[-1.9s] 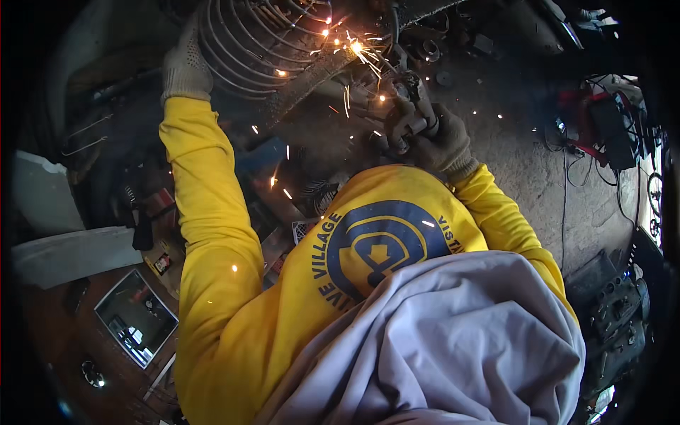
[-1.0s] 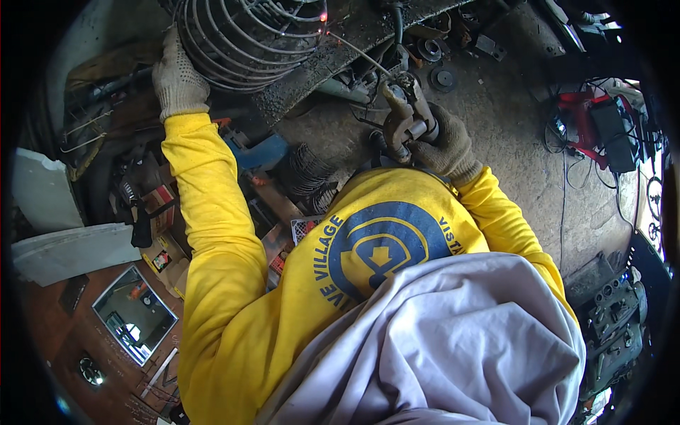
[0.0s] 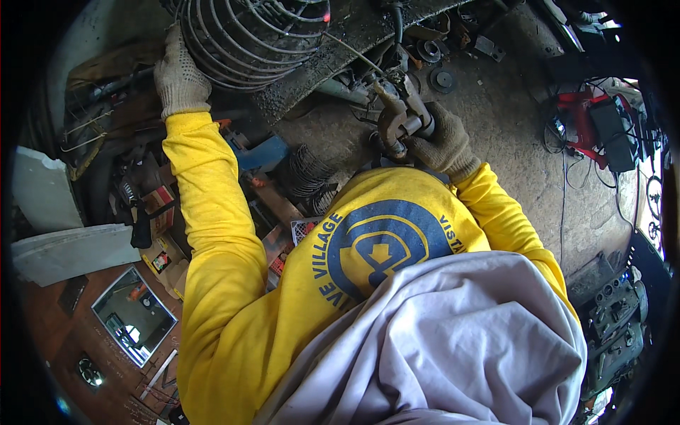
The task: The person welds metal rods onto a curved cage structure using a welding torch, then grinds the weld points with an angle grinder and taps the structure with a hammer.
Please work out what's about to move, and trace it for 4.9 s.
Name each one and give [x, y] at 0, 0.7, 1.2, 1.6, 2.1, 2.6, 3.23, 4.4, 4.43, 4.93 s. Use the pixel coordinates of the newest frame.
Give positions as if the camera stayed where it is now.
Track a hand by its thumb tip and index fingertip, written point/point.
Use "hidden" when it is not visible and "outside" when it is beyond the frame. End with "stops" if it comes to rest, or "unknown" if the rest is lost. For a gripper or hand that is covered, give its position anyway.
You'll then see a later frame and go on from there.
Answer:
curved metal wire cage: [253, 32] [252, 34] [262, 31] [256, 38] [266, 36] [270, 35] [272, 34] [275, 34] [275, 34] [268, 36]
welding electrode holder with rod: [406, 107] [405, 104] [420, 106] [421, 109] [410, 109] [405, 105] [401, 101] [421, 104] [424, 104] [430, 105]
left hand: [199, 52]/[181, 23] [199, 49]/[182, 27] [191, 49]/[187, 15] [195, 49]/[188, 23] [207, 50]/[202, 20] [211, 46]/[206, 15] [209, 43]/[205, 18] [220, 38]/[206, 15] [219, 39]/[205, 16] [196, 49]/[198, 14]
right hand: [404, 142]/[413, 111] [409, 135]/[410, 113] [414, 138]/[425, 113] [414, 141]/[423, 114] [412, 133]/[419, 106] [405, 127]/[415, 105] [402, 124]/[412, 101] [412, 125]/[422, 107] [414, 125]/[425, 106] [420, 129]/[432, 103]

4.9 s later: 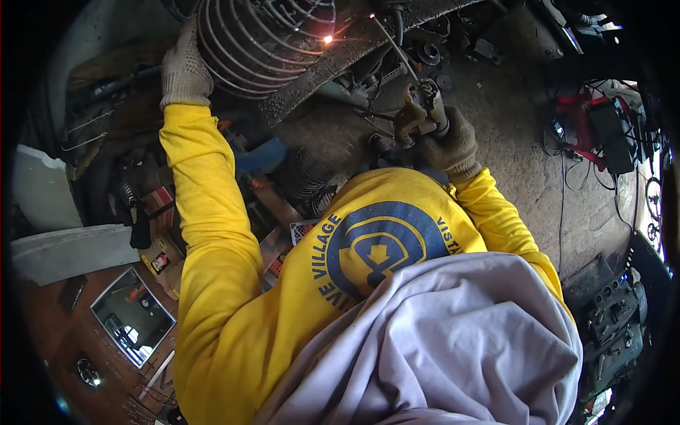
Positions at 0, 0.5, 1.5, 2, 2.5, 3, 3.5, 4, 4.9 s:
curved metal wire cage: [266, 40] [252, 45] [250, 55] [253, 55] [248, 57] [247, 59] [249, 54] [249, 55] [253, 51]
welding electrode holder with rod: [427, 109] [428, 111] [395, 110] [393, 107] [386, 106] [396, 108] [403, 101] [390, 101] [408, 91]
left hand: [194, 54]/[196, 18] [180, 30]/[190, 21] [174, 53]/[191, 45] [178, 53]/[195, 45] [169, 63]/[176, 56] [180, 60]/[183, 57] [179, 58]/[190, 47] [175, 57]/[191, 49] [185, 57]/[198, 41]
right hand: [417, 133]/[428, 107] [421, 134]/[434, 110] [398, 129]/[404, 102] [395, 127]/[402, 101] [392, 122]/[398, 103] [392, 127]/[389, 101] [398, 123]/[411, 100] [388, 132]/[399, 104] [416, 108]/[399, 91]

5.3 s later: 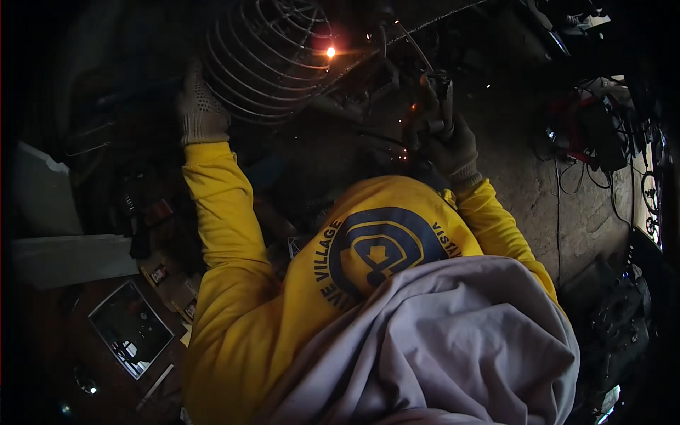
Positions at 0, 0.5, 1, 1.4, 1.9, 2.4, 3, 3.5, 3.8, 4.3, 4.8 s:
curved metal wire cage: [268, 61] [256, 44] [257, 50] [262, 46] [265, 40] [274, 38] [267, 40] [255, 47] [254, 46] [261, 46] [264, 45]
welding electrode holder with rod: [439, 104] [459, 86] [482, 97] [485, 96] [477, 104] [467, 94] [469, 90] [494, 89] [500, 86] [498, 91] [492, 95]
left hand: [211, 71]/[204, 56] [178, 75]/[192, 54] [181, 73]/[195, 58] [187, 70]/[203, 59] [207, 62]/[203, 39] [213, 50]/[214, 27] [207, 30]/[211, 34] [183, 49]/[179, 60] [182, 50]/[182, 66] [191, 47]/[197, 56] [191, 47]/[199, 55]
right hand: [421, 134]/[434, 115] [443, 127]/[453, 100] [461, 134]/[474, 105] [459, 131]/[473, 105] [452, 139]/[465, 108] [442, 133]/[452, 102] [446, 131]/[461, 104] [479, 127]/[488, 102] [485, 122]/[492, 99] [476, 124]/[485, 102] [471, 128]/[481, 104]

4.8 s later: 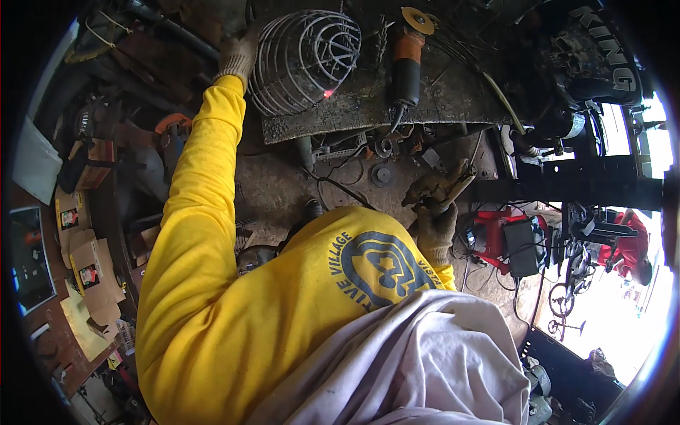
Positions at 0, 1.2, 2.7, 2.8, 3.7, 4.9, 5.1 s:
curved metal wire cage: [303, 63] [315, 63] [299, 60] [301, 60] [312, 57] [324, 64] [322, 63]
left hand: [258, 19]/[250, 31] [277, 22]/[260, 26] [220, 48]/[225, 55] [222, 47]/[227, 55] [249, 31]/[244, 36] [314, 17]/[299, 17] [309, 14]/[293, 11]
right hand: [422, 208]/[436, 193] [427, 211]/[442, 196] [425, 211]/[438, 196] [425, 211]/[438, 196] [425, 211]/[438, 196] [425, 206]/[447, 192] [427, 202]/[451, 188]

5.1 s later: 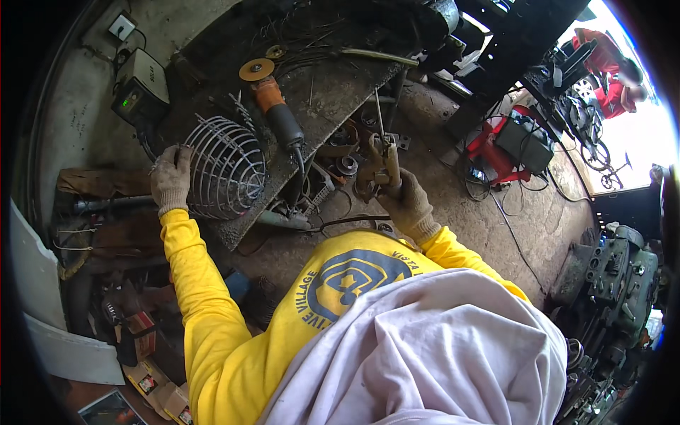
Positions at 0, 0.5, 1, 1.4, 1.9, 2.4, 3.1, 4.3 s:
welding electrode holder with rod: [385, 165] [368, 160] [373, 173] [386, 179] [396, 185] [375, 226] [352, 263] [308, 283]
left hand: [185, 146]/[178, 150] [271, 217]/[270, 205] [314, 235]/[312, 225] [248, 214]/[247, 207] [134, 200]/[138, 195] [126, 177]/[130, 173] [146, 44]/[146, 39] [166, 33]/[154, 38]
right hand: [379, 197]/[389, 169] [360, 199]/[374, 167] [366, 214]/[373, 186] [383, 214]/[382, 193] [382, 210]/[388, 189] [353, 234]/[367, 224] [337, 252]/[351, 254] [290, 275]/[303, 280]

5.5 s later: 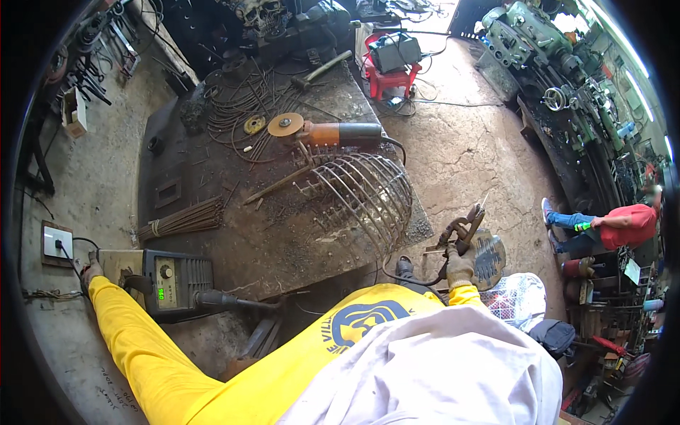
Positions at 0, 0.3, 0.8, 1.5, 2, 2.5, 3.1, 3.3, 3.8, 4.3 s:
welding electrode holder with rod: [464, 231] [469, 231] [492, 180] [435, 99] [445, 172] [312, 272] [268, 227] [267, 215] [298, 211] [298, 211]
orange and black angle grinder: [333, 134] [333, 134] [333, 134] [333, 134] [333, 134] [333, 134] [333, 134] [333, 134] [325, 134] [378, 104]
left hand: [96, 252]/[89, 271] [95, 252]/[90, 268] [88, 229]/[91, 238] [457, 204]/[444, 179] [453, 227]/[449, 213] [307, 285]/[306, 272] [253, 250]/[260, 247] [256, 242]/[259, 248] [284, 259]/[265, 272] [377, 217]/[350, 219]
right hand: [450, 245]/[462, 238] [452, 246]/[463, 240] [482, 201]/[489, 189] [445, 117]/[432, 112] [424, 215]/[385, 178] [434, 171]/[417, 161] [423, 147]/[409, 140] [410, 128]/[397, 119] [336, 152]/[329, 139] [387, 135]/[381, 120]

